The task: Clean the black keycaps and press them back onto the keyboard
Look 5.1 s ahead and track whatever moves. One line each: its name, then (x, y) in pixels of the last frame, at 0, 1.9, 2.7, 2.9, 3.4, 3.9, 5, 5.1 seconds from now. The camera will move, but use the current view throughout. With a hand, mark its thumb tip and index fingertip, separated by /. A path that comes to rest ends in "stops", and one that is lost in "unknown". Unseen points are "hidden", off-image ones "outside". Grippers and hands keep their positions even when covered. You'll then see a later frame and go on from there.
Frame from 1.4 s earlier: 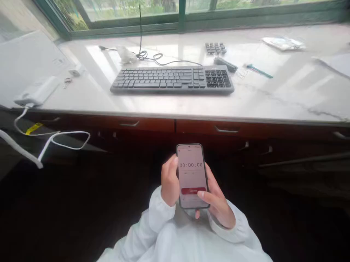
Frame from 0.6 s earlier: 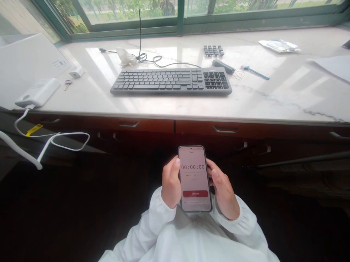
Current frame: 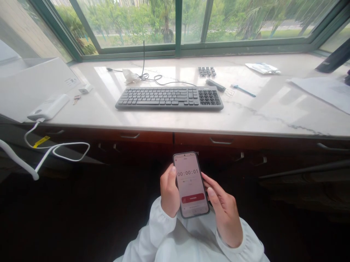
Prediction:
black smartphone: (191, 185) (312, 110) (295, 94) (290, 89) stops
gray pen-shaped cleaning brush: (216, 85) (216, 85) (216, 85) (212, 86) (222, 40) (215, 65) (213, 66) (212, 66)
left hand: (174, 166)/(185, 165) (183, 53)/(186, 65) (182, 71)/(177, 79) (182, 72)/(177, 80) (182, 78)/(179, 84) (187, 84)/(182, 90) stops
right hand: (208, 190)/(202, 174) (307, 113)/(327, 102) (218, 89)/(218, 91) (218, 91)/(219, 91) (206, 53)/(211, 54) (199, 79)/(200, 80) (196, 81)/(198, 84) (194, 82)/(197, 85)

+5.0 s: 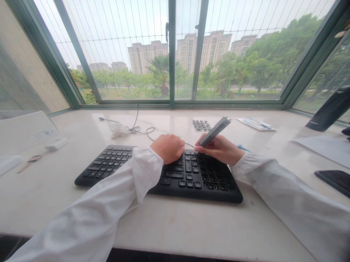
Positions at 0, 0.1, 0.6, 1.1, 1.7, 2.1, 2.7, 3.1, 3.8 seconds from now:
gray pen-shaped cleaning brush: (214, 132) (212, 132) (208, 129) (204, 128) (209, 129) stops
right hand: (195, 150)/(198, 149) (194, 149)/(196, 149) (193, 146)/(194, 147) (190, 148)/(191, 148) (193, 143)/(196, 145) (193, 144)/(197, 144) (195, 142)/(197, 144) (194, 143)/(197, 143) (193, 145)/(197, 144)

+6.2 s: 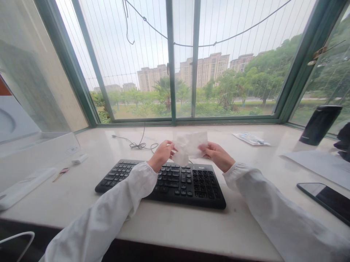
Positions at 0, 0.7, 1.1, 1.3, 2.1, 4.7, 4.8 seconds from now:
white wipe: (189, 146) (189, 155) (191, 153) (189, 156) (190, 154) hidden hidden
left hand: (174, 144)/(175, 147) (178, 145)/(179, 147) (173, 146)/(173, 148) (175, 148)/(175, 149) (181, 154)/(182, 152) (196, 143)/(193, 141) (197, 144)/(194, 142)
right hand: (197, 146)/(196, 148) (198, 151)/(193, 149) (202, 149)/(197, 146) (202, 149)/(199, 145) (202, 146)/(202, 141) unknown

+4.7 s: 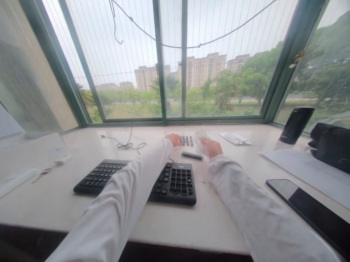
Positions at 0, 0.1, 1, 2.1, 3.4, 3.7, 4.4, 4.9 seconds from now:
white wipe: hidden hidden (168, 154) (171, 154) hidden (181, 160) (183, 149) (175, 158)
wide black keycap: hidden hidden (165, 150) (166, 155) (171, 149) (170, 149) (165, 143) (165, 147)
left hand: (182, 143)/(180, 141) (183, 143)/(181, 141) (171, 154)/(170, 154) (172, 159)/(172, 156) (171, 152)/(171, 148) (170, 152)/(170, 148) (168, 148)/(169, 145) (170, 150)/(172, 149)

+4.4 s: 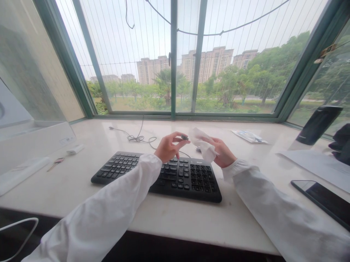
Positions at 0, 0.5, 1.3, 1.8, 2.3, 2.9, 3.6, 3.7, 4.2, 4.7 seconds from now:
white wipe: (203, 144) (195, 153) (212, 159) (207, 155) stops
wide black keycap: (184, 137) (184, 141) (190, 147) (197, 183) (200, 187) stops
left hand: (189, 142)/(188, 139) (191, 145)/(190, 144) (189, 152)/(191, 149) (195, 186)/(198, 182) (197, 189)/(197, 185) (198, 190)/(197, 186) (197, 188)/(195, 185) (197, 190)/(195, 185) (198, 190)/(196, 185) (197, 190)/(196, 188)
right hand: (200, 139)/(195, 138) (197, 149)/(187, 141) (208, 149)/(203, 148) (201, 150)/(199, 144) (204, 184)/(202, 184) (204, 186)/(204, 186) (204, 188)/(202, 186) (204, 189)/(202, 187) (205, 191)/(208, 190) (204, 190)/(207, 191)

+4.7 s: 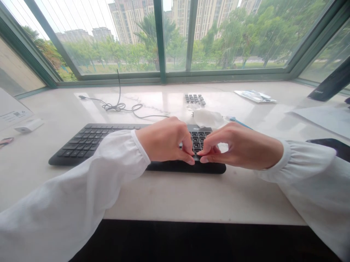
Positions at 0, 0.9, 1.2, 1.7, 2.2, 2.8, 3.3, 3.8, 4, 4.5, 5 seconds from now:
white wipe: (208, 119) (208, 119) (208, 119) (202, 115) (199, 113) stops
left hand: (194, 162)/(192, 160) (196, 166)/(191, 157) (195, 164)/(192, 157) (195, 164)/(192, 157) (194, 163)/(191, 157) (194, 165)/(195, 155) (186, 120)/(187, 114) (188, 114)/(186, 109) (193, 120)/(192, 118) (191, 121)/(190, 122) (190, 119)/(189, 117)
right hand: (203, 161)/(206, 162) (209, 156)/(193, 150) (207, 150)/(195, 152) (210, 115)/(208, 115) (208, 119)/(206, 110) (224, 97)/(205, 106) (217, 100)/(198, 109) (224, 95)/(195, 107) (214, 111)/(193, 111) (201, 120)/(190, 113) (201, 119)/(204, 114)

